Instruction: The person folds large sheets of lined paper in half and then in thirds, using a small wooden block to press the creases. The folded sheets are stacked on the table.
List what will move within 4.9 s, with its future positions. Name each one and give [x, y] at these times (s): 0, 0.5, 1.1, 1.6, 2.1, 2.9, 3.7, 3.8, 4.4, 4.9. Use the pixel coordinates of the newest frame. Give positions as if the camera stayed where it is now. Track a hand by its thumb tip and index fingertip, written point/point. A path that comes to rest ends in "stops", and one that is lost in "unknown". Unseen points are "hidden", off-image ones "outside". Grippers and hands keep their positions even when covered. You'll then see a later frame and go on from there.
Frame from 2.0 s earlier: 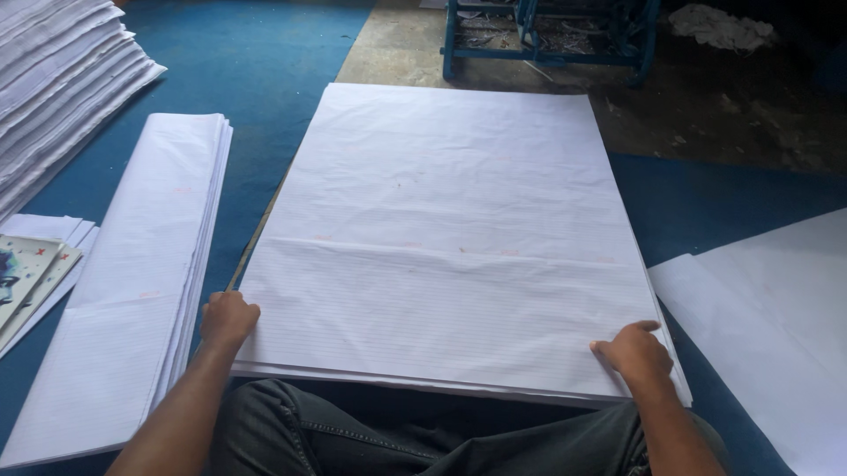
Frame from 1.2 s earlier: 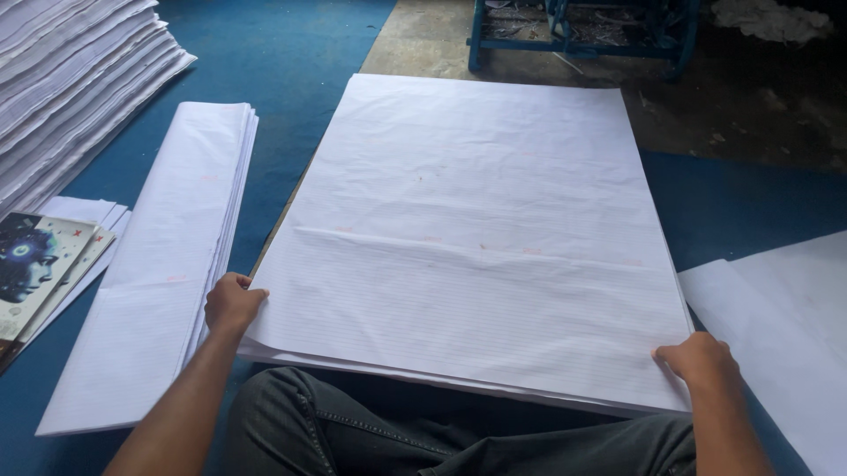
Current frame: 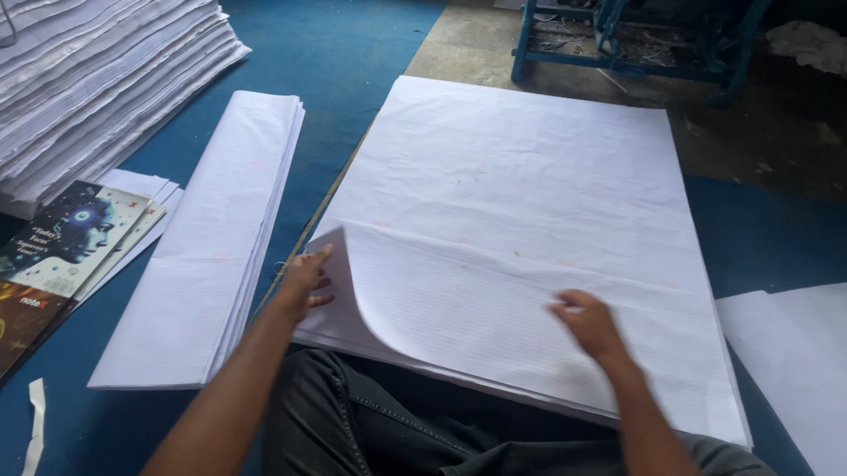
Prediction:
left hand: [328, 248]/[318, 255] [331, 253]/[310, 260] [359, 262]/[335, 259] [356, 264]/[336, 259] [360, 277]/[331, 259] [350, 277]/[328, 268] [359, 281]/[348, 280] [360, 281]/[352, 283] [320, 274]/[255, 244] [386, 280]/[360, 280]
right hand: [547, 306]/[556, 295] [369, 299]/[370, 295] [371, 293]/[368, 294] [377, 287]/[374, 296] [371, 294]/[369, 295] [373, 292]/[370, 299] [364, 297]/[364, 303] [366, 295]/[367, 301] [373, 272]/[378, 293] [397, 260]/[385, 275]

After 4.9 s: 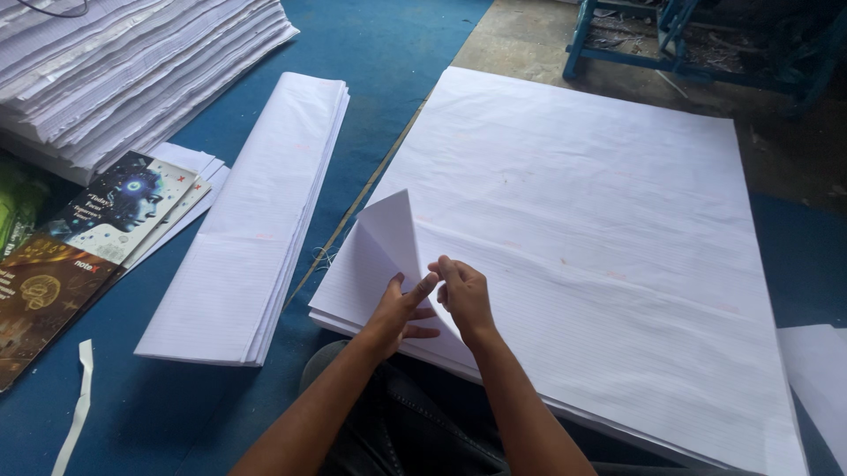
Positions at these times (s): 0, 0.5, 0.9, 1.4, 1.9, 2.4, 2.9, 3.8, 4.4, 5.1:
large lined paper sheet: [561, 238] [566, 230] [568, 230] [568, 230] [576, 242] [576, 230] [570, 211] [542, 230] [582, 222] [671, 253]
left hand: [433, 280]/[402, 275] [428, 278]/[429, 277] [417, 288]/[421, 284] [388, 286]/[393, 290] [408, 270]/[408, 286] [386, 285]/[392, 286] [374, 286]/[380, 286] [336, 289]/[344, 289] [406, 253]/[412, 254] [481, 253]/[485, 257]
right hand: [444, 259]/[430, 273] [508, 311]/[474, 338] [691, 336]/[688, 349] [787, 358]/[831, 358] [771, 367]/[786, 372] [788, 325]/[804, 318] [780, 258]/[789, 272] [709, 338]/[705, 345] [820, 390]/[823, 400] outside

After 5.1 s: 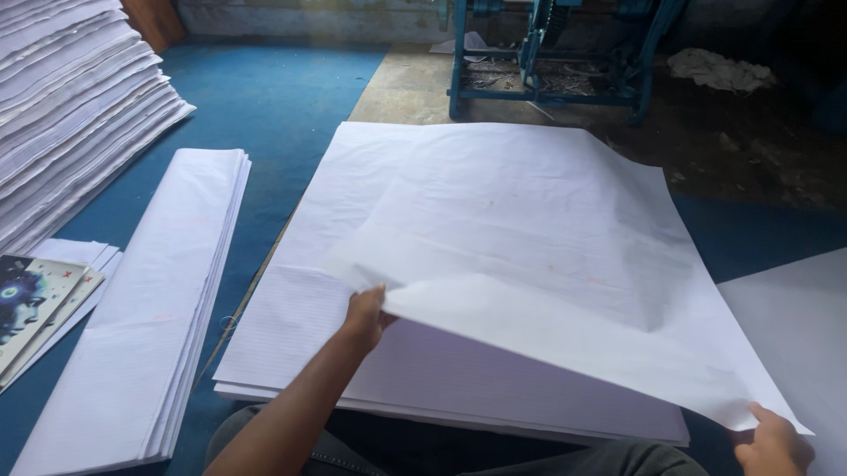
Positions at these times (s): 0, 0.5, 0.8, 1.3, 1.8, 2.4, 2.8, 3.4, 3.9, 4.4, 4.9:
large lined paper sheet: [545, 251] [556, 268] [583, 270] [642, 237] [818, 135] [762, 121] [688, 170] [570, 183] [519, 207] [478, 244] [457, 256]
left hand: [381, 284]/[390, 286] [362, 282]/[355, 293] [411, 242]/[407, 248] [617, 54]/[602, 57] outside outside outside [420, 117]/[411, 120] [339, 188]/[329, 192] [295, 256]/[283, 256] [268, 299]/[256, 303]
right hand: [757, 402]/[759, 420] [781, 413]/[782, 439] [775, 422]/[788, 449] [768, 421]/[779, 449] [771, 405]/[771, 416] [789, 396]/[792, 412] [726, 398]/[734, 413] [732, 388]/[742, 396] [715, 368]/[726, 371] [686, 368]/[694, 372] [664, 388]/[672, 397]

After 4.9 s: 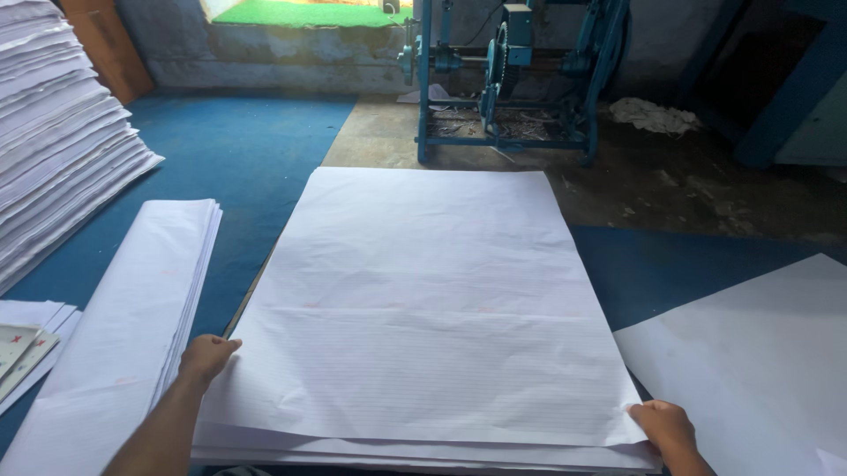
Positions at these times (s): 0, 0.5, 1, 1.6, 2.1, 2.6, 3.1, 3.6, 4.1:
left hand: [239, 343]/[226, 348] [227, 367]/[222, 361] [221, 370]/[216, 361] [228, 377]/[223, 365] [229, 378]/[221, 369] stops
right hand: [628, 409]/[636, 417] [636, 409]/[643, 417] [632, 420]/[643, 426] [646, 422]/[651, 424] [642, 429]/[649, 432] stops

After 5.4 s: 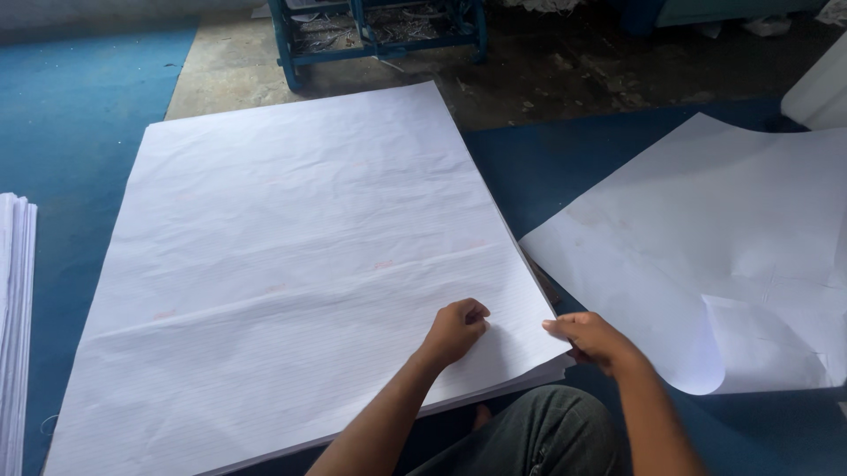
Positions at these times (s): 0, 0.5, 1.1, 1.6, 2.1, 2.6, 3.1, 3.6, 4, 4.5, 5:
bunch of large lined paper sheets: [304, 264] [306, 264] [308, 252] [312, 250] [310, 251] [310, 258] [326, 256] [317, 258] stops
left hand: [485, 326]/[485, 317] [488, 317]/[484, 309] [442, 231]/[451, 234] [423, 231]/[447, 228] [494, 309]/[489, 340] [323, 372]/[358, 369] [127, 396]/[142, 392] [123, 391]/[142, 381] [130, 408]/[136, 408] [91, 428]/[86, 430] [81, 436]/[65, 437]
right hand: [544, 327]/[549, 339] [554, 345]/[570, 369] [497, 365]/[521, 373] [533, 362]/[560, 372] [552, 307]/[568, 338] [572, 271]/[575, 303] [567, 291]/[576, 306] [584, 260]/[586, 273] [556, 315]/[561, 328] [555, 338]/[557, 337] [558, 333]/[564, 336]

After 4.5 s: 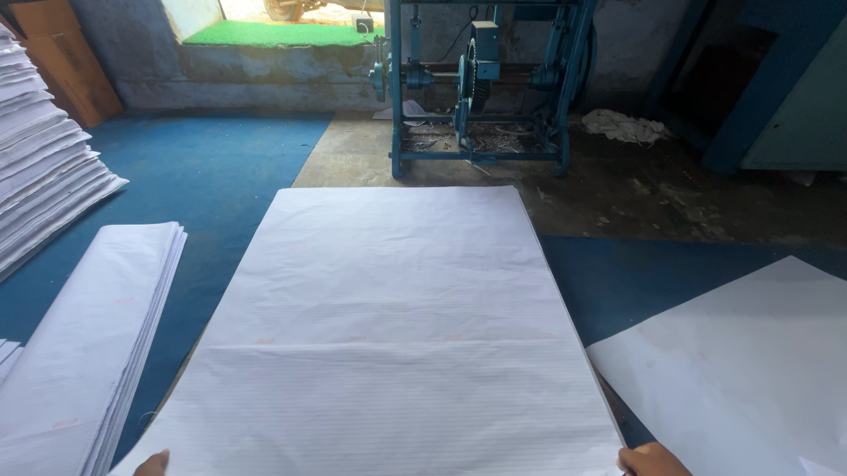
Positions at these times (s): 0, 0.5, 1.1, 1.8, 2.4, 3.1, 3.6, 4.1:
bunch of large lined paper sheets: [389, 320] [389, 318] [386, 315] [390, 306] [372, 318] [371, 312] [386, 297] [390, 292]
left hand: [177, 420]/[171, 422] [168, 426]/[156, 423] [478, 344]/[479, 341] [511, 304]/[518, 313] [495, 281]/[506, 293] stops
right hand: [618, 467]/[620, 466] [622, 462]/[628, 467] [625, 463]/outside [561, 457]/outside outside outside outside outside

